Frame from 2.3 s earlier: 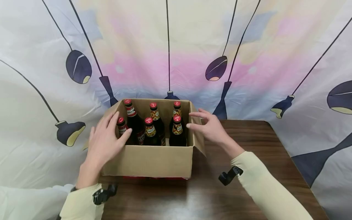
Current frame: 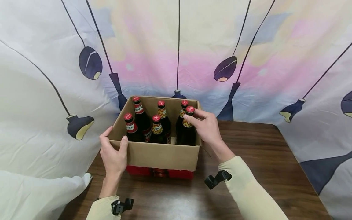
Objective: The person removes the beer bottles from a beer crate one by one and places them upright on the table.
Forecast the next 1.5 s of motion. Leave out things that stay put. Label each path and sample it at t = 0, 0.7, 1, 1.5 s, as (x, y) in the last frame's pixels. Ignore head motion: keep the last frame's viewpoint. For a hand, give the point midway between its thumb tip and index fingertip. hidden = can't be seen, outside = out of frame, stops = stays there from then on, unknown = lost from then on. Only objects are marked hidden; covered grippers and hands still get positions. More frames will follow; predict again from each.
green beer bottle with yellow neck label: (188, 130) (188, 122) (191, 107) (228, 70)
right hand: (182, 113) (183, 96) (192, 70) (240, 23)

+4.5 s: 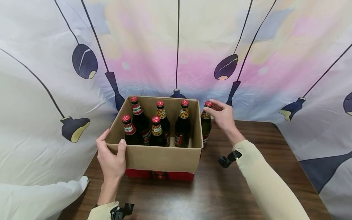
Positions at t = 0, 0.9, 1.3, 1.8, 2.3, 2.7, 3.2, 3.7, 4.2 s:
green beer bottle with yellow neck label: (157, 134) (157, 134) (157, 134) (156, 135) (156, 135) (160, 132) (168, 124) (180, 113) (196, 83)
right hand: (203, 103) (162, 113) (155, 123) (150, 128) (148, 126) (152, 116) (162, 98) (176, 75) (200, 28)

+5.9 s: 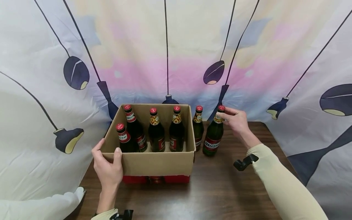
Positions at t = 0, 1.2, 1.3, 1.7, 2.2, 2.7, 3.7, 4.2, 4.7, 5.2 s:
right hand: (215, 110) (212, 111) (211, 111) (212, 109) (198, 95) (160, 106) (122, 130) (117, 131) (113, 132) (114, 128)

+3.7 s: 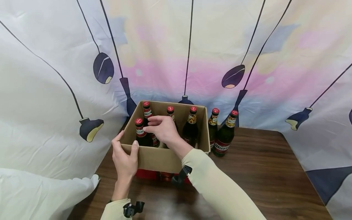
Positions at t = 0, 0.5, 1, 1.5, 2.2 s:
green beer bottle with red neck label: (142, 135) (143, 135) (142, 135) (144, 134) (153, 130)
right hand: (140, 124) (136, 125) (132, 125) (133, 122) (143, 113)

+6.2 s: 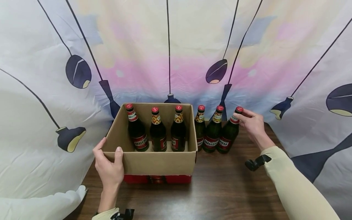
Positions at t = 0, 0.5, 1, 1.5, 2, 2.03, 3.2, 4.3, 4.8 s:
right hand: (232, 111) (233, 108) (221, 97) (183, 112) (177, 113) (177, 113) (173, 114) (175, 118) (175, 117)

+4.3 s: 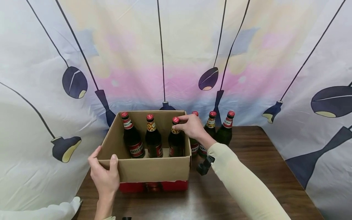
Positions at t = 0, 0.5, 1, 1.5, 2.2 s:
green beer bottle with yellow neck label: (176, 140) (176, 139) (173, 136) (175, 132) (179, 104)
right hand: (169, 123) (169, 122) (166, 115) (168, 108) (177, 64)

